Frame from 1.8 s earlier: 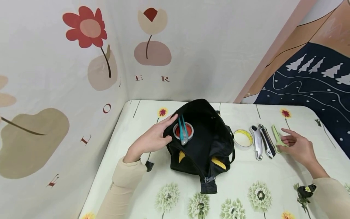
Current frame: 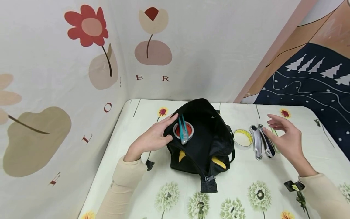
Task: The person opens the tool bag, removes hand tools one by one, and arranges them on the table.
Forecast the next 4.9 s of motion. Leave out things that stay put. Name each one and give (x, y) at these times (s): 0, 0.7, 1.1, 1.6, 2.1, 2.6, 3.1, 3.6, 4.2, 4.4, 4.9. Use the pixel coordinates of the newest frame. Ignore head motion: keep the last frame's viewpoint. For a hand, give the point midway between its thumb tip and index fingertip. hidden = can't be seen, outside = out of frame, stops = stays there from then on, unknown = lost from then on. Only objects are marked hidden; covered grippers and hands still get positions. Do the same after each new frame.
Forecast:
right hand: (262, 123) (231, 117) (212, 119) (193, 120) (184, 126) (181, 128) (181, 127) (178, 128) (179, 131) (180, 132) (182, 132)

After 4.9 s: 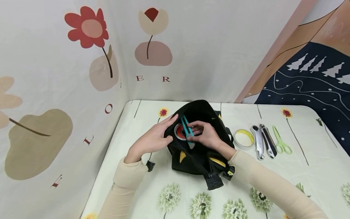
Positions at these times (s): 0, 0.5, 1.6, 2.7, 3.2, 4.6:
teal utility knife: (188, 131) (193, 129) (210, 129) (245, 122) (259, 125) (293, 133)
right hand: (183, 133) (190, 130) (207, 131) (241, 126) (255, 129) (289, 137)

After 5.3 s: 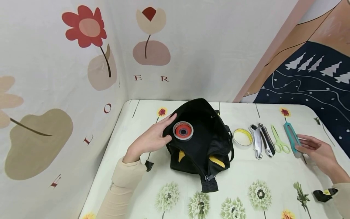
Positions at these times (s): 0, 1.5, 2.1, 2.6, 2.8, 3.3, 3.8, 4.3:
right hand: (292, 141) (291, 136) (272, 128) (249, 123) (237, 122) (202, 122) (187, 122) (181, 126)

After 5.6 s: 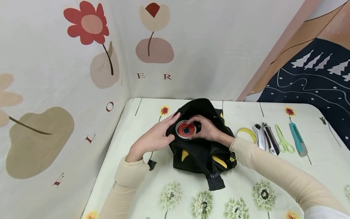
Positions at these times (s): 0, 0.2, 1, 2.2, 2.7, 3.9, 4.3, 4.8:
white tape roll: (186, 130) (186, 129) (186, 130) (188, 128) (191, 130) (230, 124) (247, 122) (268, 123)
right hand: (183, 131) (183, 133) (184, 135) (186, 134) (190, 136) (232, 133) (249, 131) (268, 131)

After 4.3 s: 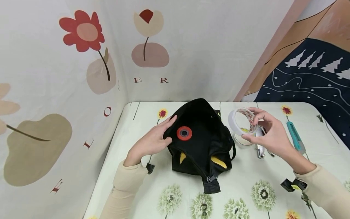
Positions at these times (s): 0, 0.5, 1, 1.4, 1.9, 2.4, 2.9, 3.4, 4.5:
white tape roll: (243, 122) (264, 122) (283, 123) (295, 127) (309, 130) (315, 135) (314, 137) stops
right hand: (246, 131) (264, 130) (281, 132) (292, 135) (308, 139) (316, 143) (315, 145) (315, 146) (308, 135)

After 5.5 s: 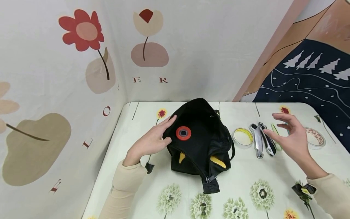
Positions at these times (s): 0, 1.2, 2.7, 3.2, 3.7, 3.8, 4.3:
right hand: (266, 123) (208, 127) (181, 128) (182, 130) (182, 135) stops

